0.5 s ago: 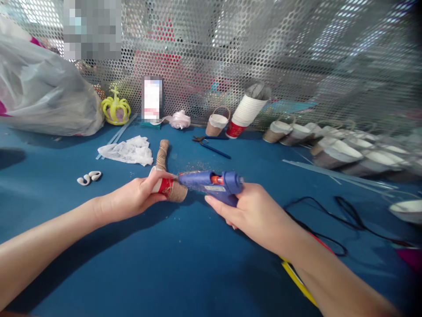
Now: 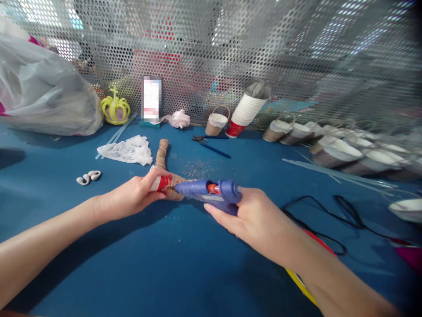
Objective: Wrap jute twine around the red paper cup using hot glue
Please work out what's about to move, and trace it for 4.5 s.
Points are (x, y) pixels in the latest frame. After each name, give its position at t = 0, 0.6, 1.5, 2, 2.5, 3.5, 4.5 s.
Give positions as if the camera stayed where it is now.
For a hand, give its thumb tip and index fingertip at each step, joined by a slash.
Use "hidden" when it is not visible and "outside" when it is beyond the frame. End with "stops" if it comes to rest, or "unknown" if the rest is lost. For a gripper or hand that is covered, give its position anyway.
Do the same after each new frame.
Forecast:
blue hot glue gun: (208, 190) (211, 179) (212, 176) (213, 177) (212, 176) (213, 184) (213, 160)
left hand: (163, 193)/(167, 177) (164, 196)/(172, 180) (165, 199)/(173, 184) (167, 198)/(173, 184) (165, 196)/(172, 183) (163, 194)/(172, 178) (167, 202)/(178, 183)
right hand: (208, 204)/(221, 214) (206, 192)/(222, 205) (208, 190)/(225, 205) (208, 191)/(225, 206) (207, 191)/(223, 206) (208, 200)/(221, 211) (209, 159)/(212, 165)

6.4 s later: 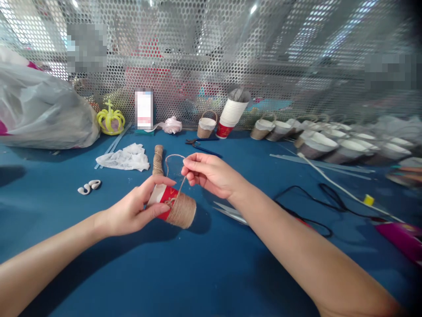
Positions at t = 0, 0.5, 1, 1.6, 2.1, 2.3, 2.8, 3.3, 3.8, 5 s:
red paper cup partly wrapped in jute twine: (173, 207) (177, 209) (178, 211) (177, 209) (168, 185) (170, 187) (172, 194) (173, 196) (172, 198) (172, 194)
blue hot glue gun: (210, 163) (210, 163) (210, 163) (210, 163) (210, 163) (210, 163) (210, 163) (210, 163) (204, 158) (205, 176)
left hand: (166, 204)/(172, 185) (168, 212)/(176, 194) (167, 217)/(177, 196) (166, 214)/(176, 195) (161, 195)/(165, 175) (163, 196)/(166, 172) (170, 202)/(173, 181) (171, 204)/(170, 185) (168, 209)/(170, 187) (166, 203)/(168, 182)
right hand: (181, 161)/(188, 164) (176, 170)/(181, 172) (170, 178)/(175, 180) (166, 181)/(172, 182) (173, 182)/(169, 180) (173, 201)/(168, 176) (176, 209)/(171, 181) (199, 171)/(200, 161) (211, 171)/(209, 161) (205, 193)/(220, 200)

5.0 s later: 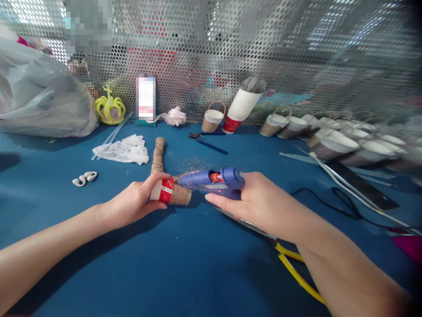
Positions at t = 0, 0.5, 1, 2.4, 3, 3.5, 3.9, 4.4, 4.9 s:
blue hot glue gun: (212, 180) (211, 188) (212, 189) (210, 179) (210, 181) (211, 185) (210, 190) (212, 183) (208, 177)
right hand: (208, 194)/(224, 203) (208, 200)/(221, 207) (209, 200)/(224, 208) (207, 191)/(218, 200) (207, 193)/(217, 200) (208, 197)/(222, 205) (210, 203)/(223, 211) (208, 195)/(222, 203) (206, 189)/(222, 198)

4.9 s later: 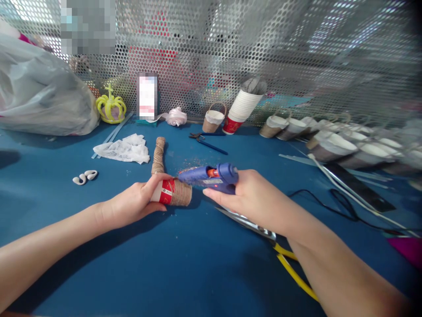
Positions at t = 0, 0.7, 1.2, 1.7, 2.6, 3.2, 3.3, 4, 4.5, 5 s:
red paper cup partly wrapped in jute twine: (171, 192) (170, 191) (171, 191) (170, 191) (172, 193) (177, 197) (176, 199) (176, 199) (174, 200) (176, 203)
blue hot glue gun: (209, 176) (211, 187) (211, 181) (207, 169) (222, 164) stops
left hand: (164, 204)/(170, 180) (165, 203)/(168, 178) (164, 203)/(168, 179) (164, 203)/(168, 180) (166, 199)/(170, 182) (170, 213)/(181, 193) (172, 215)/(181, 196) (169, 207)/(174, 183) (169, 203)/(172, 183) (168, 208)/(171, 188)
right hand: (206, 188)/(222, 198) (209, 199)/(220, 206) (207, 193)/(218, 199) (203, 183)/(220, 194) (185, 166)/(193, 175) (170, 174)/(170, 176) (169, 179)/(171, 179) (181, 172)/(179, 167) (182, 171)/(183, 164) (179, 173)/(179, 168)

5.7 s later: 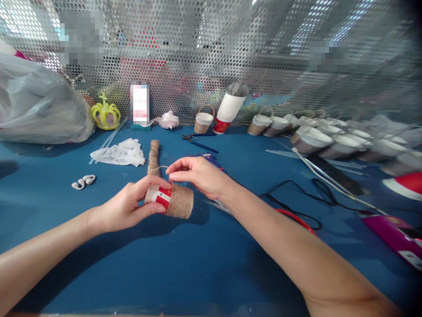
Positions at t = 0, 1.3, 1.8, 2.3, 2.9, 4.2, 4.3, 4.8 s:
red paper cup partly wrapped in jute twine: (171, 200) (162, 178) (165, 186) stops
blue hot glue gun: (210, 158) (210, 158) (210, 158) (210, 158) (203, 157) (192, 179) (192, 180) (189, 186)
left hand: (162, 205)/(167, 189) (156, 190)/(156, 175) (162, 200)/(164, 172) (163, 199)/(163, 178) stops
right hand: (169, 178)/(168, 173) (168, 182)/(164, 172) (174, 203)/(169, 174) (199, 161)/(200, 159) (208, 165)/(209, 158) (201, 193)/(211, 199) (201, 194)/(210, 200) (203, 197)/(212, 202)

